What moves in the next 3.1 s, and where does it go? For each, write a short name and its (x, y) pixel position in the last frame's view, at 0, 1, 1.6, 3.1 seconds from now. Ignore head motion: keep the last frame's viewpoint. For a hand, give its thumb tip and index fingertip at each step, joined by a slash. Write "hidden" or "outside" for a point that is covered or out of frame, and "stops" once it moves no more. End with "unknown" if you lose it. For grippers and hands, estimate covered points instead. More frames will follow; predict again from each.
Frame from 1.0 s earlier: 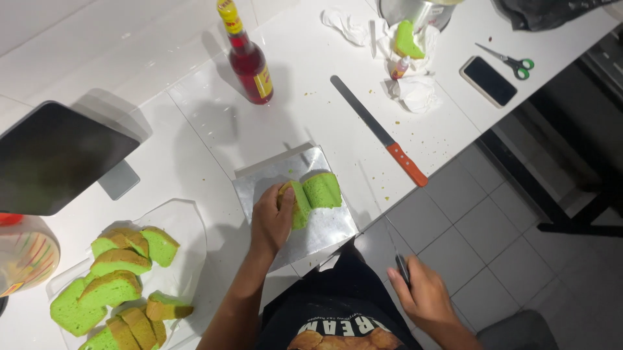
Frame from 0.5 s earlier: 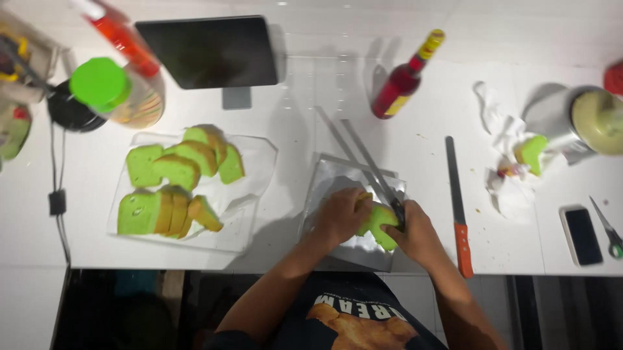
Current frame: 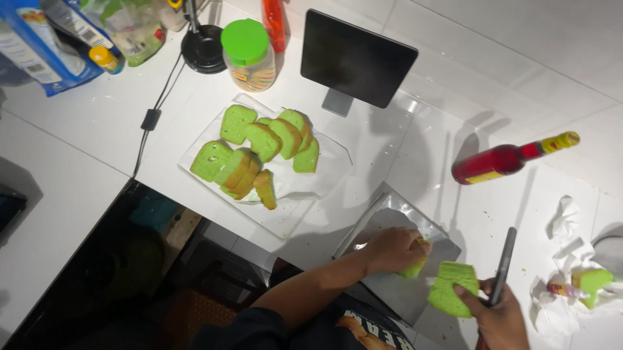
black-handled knife: (503, 267) (465, 238) (426, 290) (414, 281)
green cake slice: (454, 289) (290, 178) stops
green cake chunk with brown crust: (416, 261) (417, 255) (426, 259) (428, 258)
left hand: (429, 246)/(413, 253) (417, 245)/(412, 247) (438, 253)/(428, 245) (432, 253)/(424, 250)
right hand: (456, 286)/(483, 296) (421, 284)/(421, 288) (408, 335)/(405, 340) (399, 325)/(401, 330)

